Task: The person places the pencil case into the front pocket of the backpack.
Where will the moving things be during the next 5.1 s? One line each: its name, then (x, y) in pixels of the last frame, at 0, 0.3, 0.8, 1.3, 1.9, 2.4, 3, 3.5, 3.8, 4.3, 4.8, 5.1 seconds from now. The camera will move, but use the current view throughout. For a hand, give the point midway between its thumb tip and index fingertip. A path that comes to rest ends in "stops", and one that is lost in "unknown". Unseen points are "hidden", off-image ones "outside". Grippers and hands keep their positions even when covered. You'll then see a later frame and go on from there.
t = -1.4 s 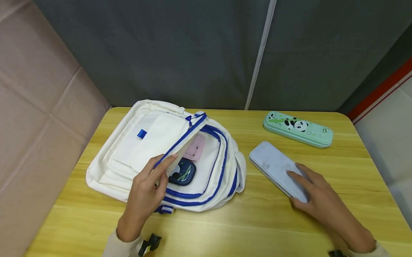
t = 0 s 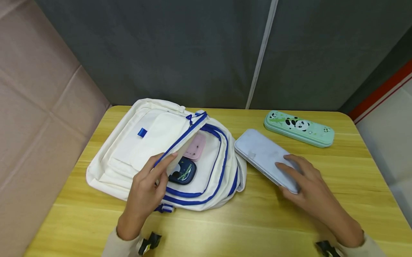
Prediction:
light blue pencil case: (268, 161) (255, 157) (234, 155) (219, 153) (210, 150) (205, 147) (199, 147) (197, 147) (199, 147) (201, 148) (198, 146) (197, 146)
right hand: (279, 179) (268, 174) (248, 171) (234, 169) (224, 163) (219, 161) (209, 158) (208, 159) (213, 160) (218, 161) (212, 157) (208, 156)

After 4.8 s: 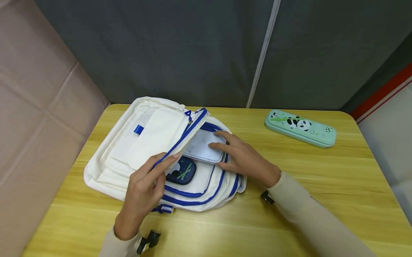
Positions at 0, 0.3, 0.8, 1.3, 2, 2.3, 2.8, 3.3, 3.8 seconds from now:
right hand: (212, 157) (208, 156) (205, 155) (210, 154) (206, 155) (204, 154) (200, 153) (197, 153) (207, 151)

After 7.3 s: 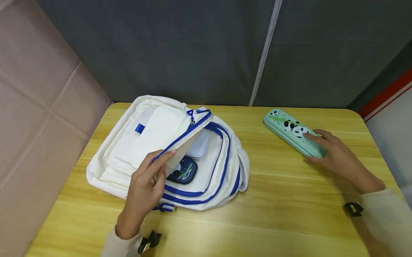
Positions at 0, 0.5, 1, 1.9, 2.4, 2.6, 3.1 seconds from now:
green panda pencil case: (295, 133) (294, 134) (288, 134) (256, 152) (236, 165) (229, 168) (218, 174)
right hand: (307, 148) (306, 149) (300, 150) (270, 170) (252, 184) (248, 189) (238, 194)

